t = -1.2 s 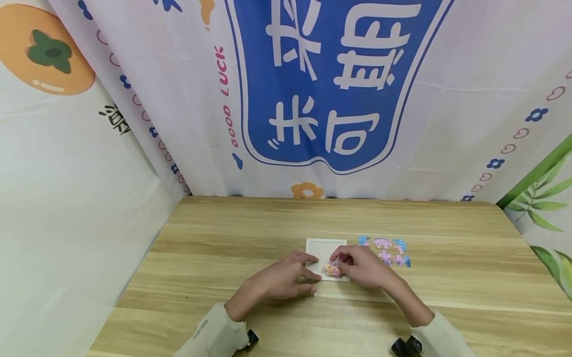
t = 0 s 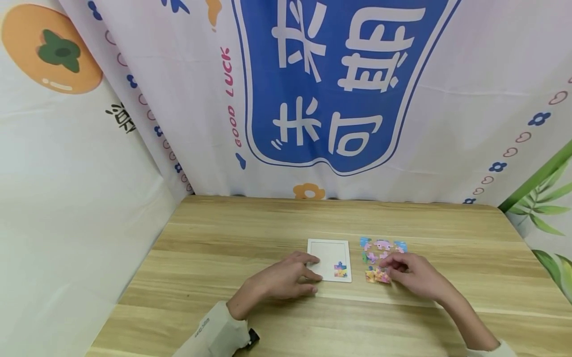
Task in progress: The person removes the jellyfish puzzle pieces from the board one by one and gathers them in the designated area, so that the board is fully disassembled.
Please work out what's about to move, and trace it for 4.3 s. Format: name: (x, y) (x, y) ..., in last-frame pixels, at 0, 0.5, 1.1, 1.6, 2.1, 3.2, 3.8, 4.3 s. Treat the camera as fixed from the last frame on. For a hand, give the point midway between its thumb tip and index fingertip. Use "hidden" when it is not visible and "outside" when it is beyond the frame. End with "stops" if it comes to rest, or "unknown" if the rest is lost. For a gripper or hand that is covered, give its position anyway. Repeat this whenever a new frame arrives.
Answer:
right hand: (374, 270) (382, 274) (381, 274) (380, 277) (379, 274) (344, 268) (336, 270) (337, 270)

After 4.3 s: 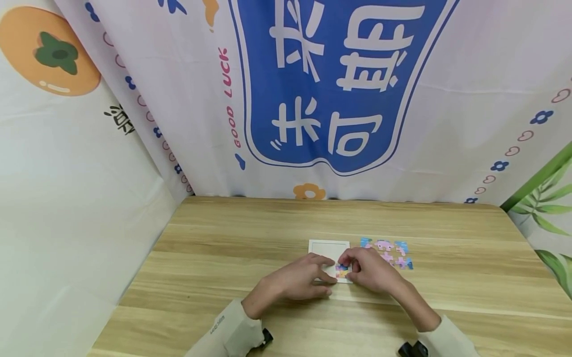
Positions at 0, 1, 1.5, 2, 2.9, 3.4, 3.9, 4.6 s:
blue and yellow corner puzzle piece: (341, 271) (343, 271) (343, 271) (349, 273) (379, 274) (403, 278) (410, 282) (410, 280)
right hand: (337, 271) (335, 264) (336, 263) (341, 264) (369, 267) (392, 270) (400, 272) (398, 279)

